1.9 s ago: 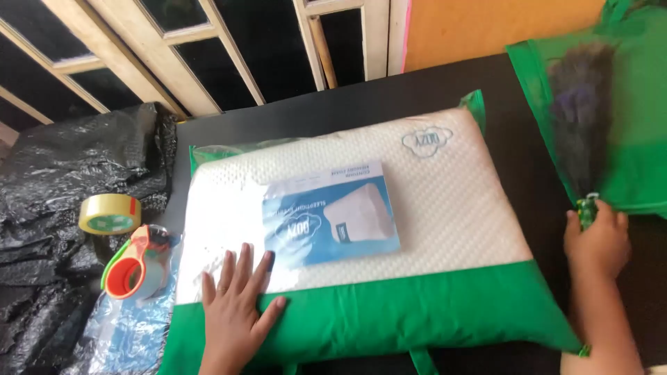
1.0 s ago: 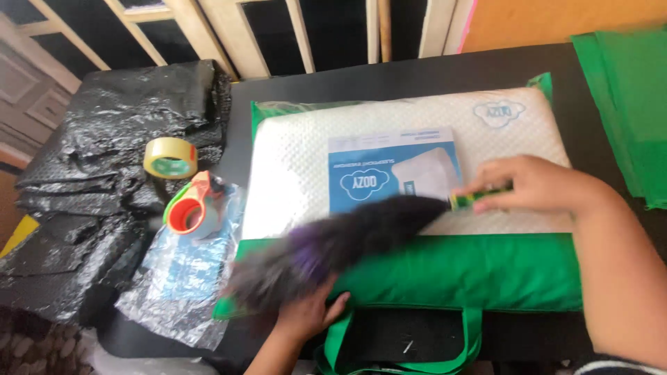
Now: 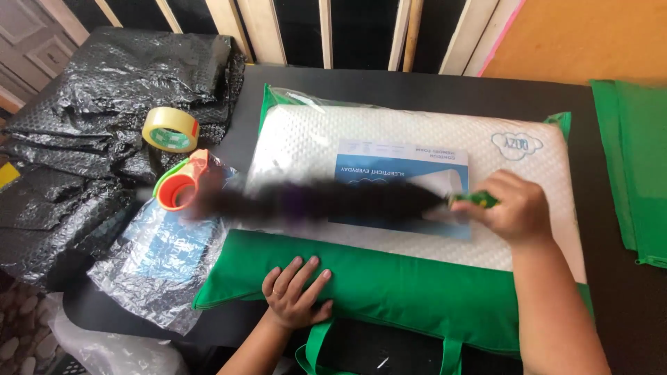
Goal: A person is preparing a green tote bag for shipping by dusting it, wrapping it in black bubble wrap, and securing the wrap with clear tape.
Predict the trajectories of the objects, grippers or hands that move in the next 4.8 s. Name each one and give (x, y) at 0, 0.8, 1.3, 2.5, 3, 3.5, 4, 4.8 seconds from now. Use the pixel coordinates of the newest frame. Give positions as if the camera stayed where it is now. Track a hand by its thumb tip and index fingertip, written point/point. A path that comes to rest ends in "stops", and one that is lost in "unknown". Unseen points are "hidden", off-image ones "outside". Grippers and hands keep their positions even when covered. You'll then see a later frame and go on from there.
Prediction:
black and purple feather duster: (333, 202) (428, 175) (430, 210) (475, 269) (480, 252) (542, 191) (614, 209) (605, 319)
left hand: (331, 305)/(329, 273) (328, 304)/(327, 271) (325, 304)/(320, 274) (276, 261)/(270, 233) (273, 253)/(268, 218) (274, 255)/(267, 221) (259, 255)/(246, 221) (165, 249)/(157, 217)
right hand: (453, 211)/(480, 204) (537, 199)/(572, 202) (546, 228)/(572, 230) (633, 289)/(647, 308) (619, 338)/(637, 345) (630, 320)/(645, 338) (635, 315)/(647, 335) outside

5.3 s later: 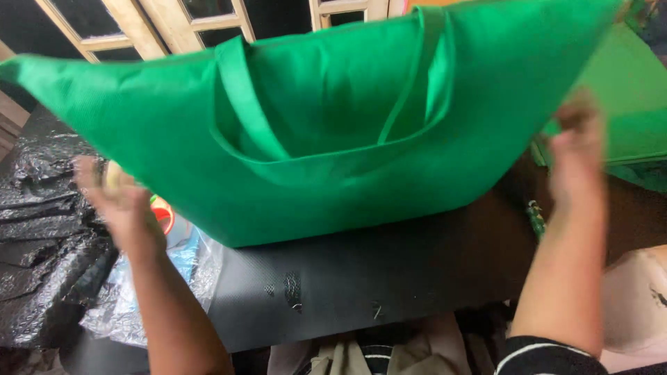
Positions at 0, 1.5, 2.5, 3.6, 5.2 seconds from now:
black and purple feather duster: (534, 214) (267, 194) (302, 100) (412, 83) (418, 97)
green tote bag with white pillow: (333, 130) (341, 159) stops
left hand: (107, 176)/(102, 179) (267, 238)/(249, 214) (270, 239)/(255, 209) (261, 239)/(249, 212) (211, 173)/(237, 166)
right hand: (553, 142)/(573, 98) (407, 189)/(392, 166) (389, 157)/(387, 145) (476, 151)/(476, 135) (514, 170)/(513, 152)

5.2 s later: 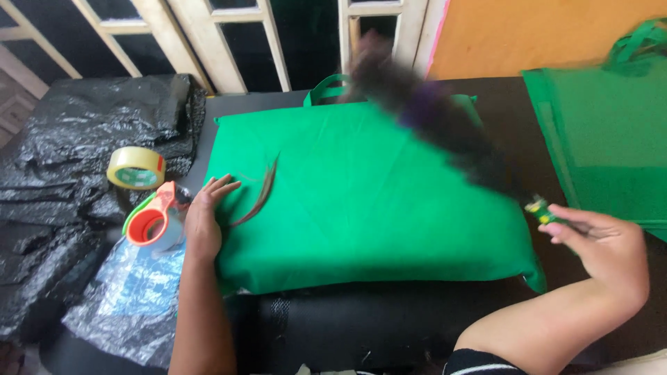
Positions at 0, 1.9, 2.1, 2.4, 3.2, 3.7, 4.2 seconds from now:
black and purple feather duster: (448, 130) hidden (440, 171) (512, 133) (431, 168) (599, 154) (606, 151)
left hand: (208, 195)/(239, 184) (223, 359)/(213, 363) (218, 366)/outside outside (274, 215)/(260, 184) (241, 218)/(223, 193) (216, 231)/(214, 219)

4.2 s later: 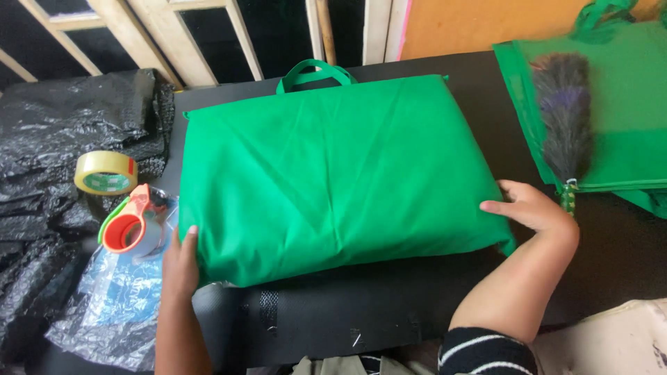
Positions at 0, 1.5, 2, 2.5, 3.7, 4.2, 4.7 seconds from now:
green tote bag with white pillow: (333, 177) hidden hidden hidden (540, 143) stops
black bubble wrap sheet: (36, 286) outside outside outside (287, 160) (273, 154) (203, 162)
left hand: (194, 230)/(192, 218) (69, 290)/(16, 291) outside (142, 266)/(116, 227) (269, 196)/(261, 194) (254, 188)/(254, 183) (189, 206)/(191, 206)

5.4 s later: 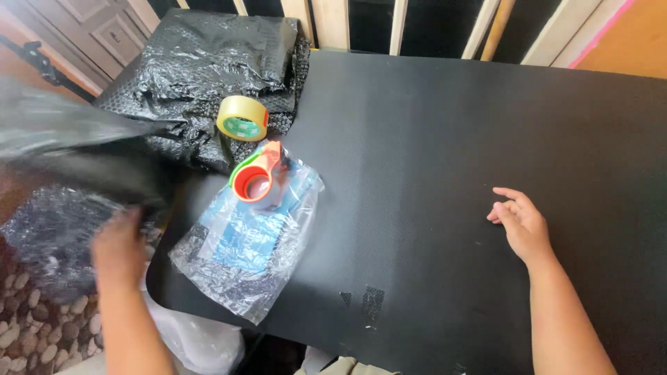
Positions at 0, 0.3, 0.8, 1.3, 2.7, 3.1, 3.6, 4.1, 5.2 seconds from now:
black bubble wrap sheet: (78, 177) (96, 144) (154, 152) (126, 150) (160, 129) (176, 126) (187, 148) stops
black bubble wrap sheet: (219, 54) (219, 54) (219, 54) (219, 54) (490, 140) (521, 146) (507, 178) (499, 209) (500, 223)
left hand: (136, 237)/(136, 209) (138, 217)/(135, 205) (227, 191)/(208, 152) (162, 182)/(138, 166) (185, 162)/(154, 149) (197, 167)/(176, 151) (331, 205)/(328, 193) (439, 208)/(430, 215) (307, 203)/(308, 181)
right hand: (498, 206)/(494, 193) (498, 208)/(494, 197) (496, 211)/(494, 199) (365, 144)/(358, 108) (647, 275)/(657, 289) (634, 274)/outside (573, 246)/(566, 244) (576, 275)/(563, 273) outside

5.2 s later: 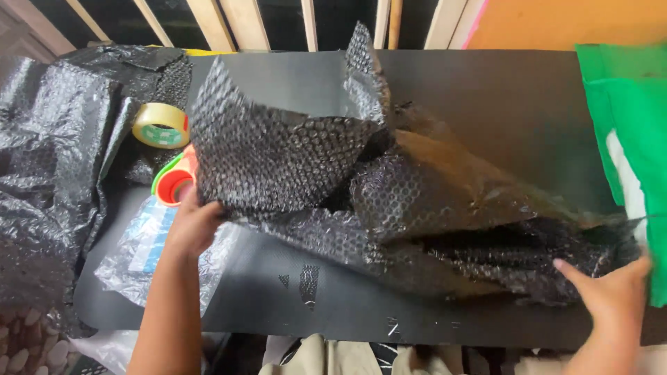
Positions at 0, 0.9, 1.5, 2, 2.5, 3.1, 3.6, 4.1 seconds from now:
black bubble wrap sheet: (386, 198) (396, 224) (429, 209) (358, 183) (329, 174) (327, 185) (335, 199) (369, 194)
left hand: (223, 209)/(221, 187) (144, 267)/(119, 267) (236, 239)/(245, 219) unknown
right hand: (559, 262)/(646, 251) (595, 180)/(575, 170) (583, 205)/(562, 202) (595, 207)/(572, 201) (560, 238)/(542, 228) (561, 233)/(558, 226) (541, 206)/(543, 226) (563, 133)/(582, 87)

